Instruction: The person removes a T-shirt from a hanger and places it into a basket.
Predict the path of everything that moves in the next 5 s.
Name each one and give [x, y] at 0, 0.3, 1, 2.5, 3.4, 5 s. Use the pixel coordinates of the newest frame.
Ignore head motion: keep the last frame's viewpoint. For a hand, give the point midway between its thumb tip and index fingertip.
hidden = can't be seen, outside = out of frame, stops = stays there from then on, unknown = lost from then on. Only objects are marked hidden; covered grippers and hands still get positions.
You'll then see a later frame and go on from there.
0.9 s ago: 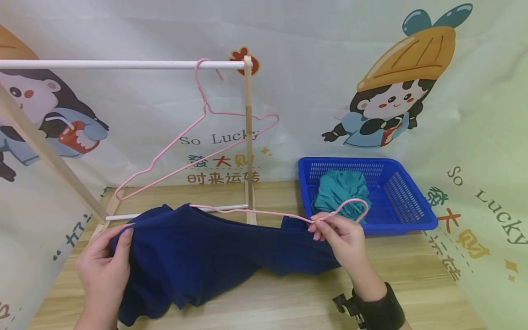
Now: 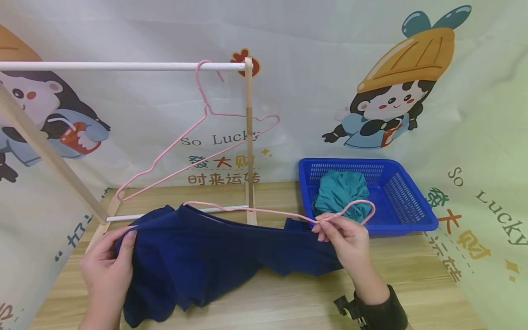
navy blue T-shirt: [213, 254] [211, 257] [222, 265] stops
pink wire hanger: [285, 220] [285, 209] [265, 234] [254, 241] [218, 219] hidden
left hand: [137, 224] [145, 223] [163, 218] [183, 238] [135, 231] unknown
right hand: [310, 219] [318, 212] [294, 225] [309, 236] [313, 229] [294, 239]

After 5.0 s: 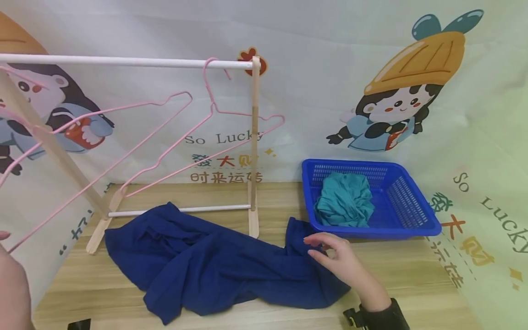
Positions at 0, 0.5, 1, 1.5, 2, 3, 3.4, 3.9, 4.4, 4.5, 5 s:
navy blue T-shirt: [224, 264] [224, 264] [224, 264] [224, 264] [224, 264] [228, 261] [245, 252] [324, 204] [384, 118] [394, 107] [378, 160]
pink wire hanger: hidden [95, 131] [121, 115] [145, 128] [145, 133] [137, 140] stops
right hand: [297, 241] [268, 259] [263, 265] [263, 265] [269, 262] [277, 245] [293, 220] [344, 158] [434, 53] [446, 43] [399, 112]

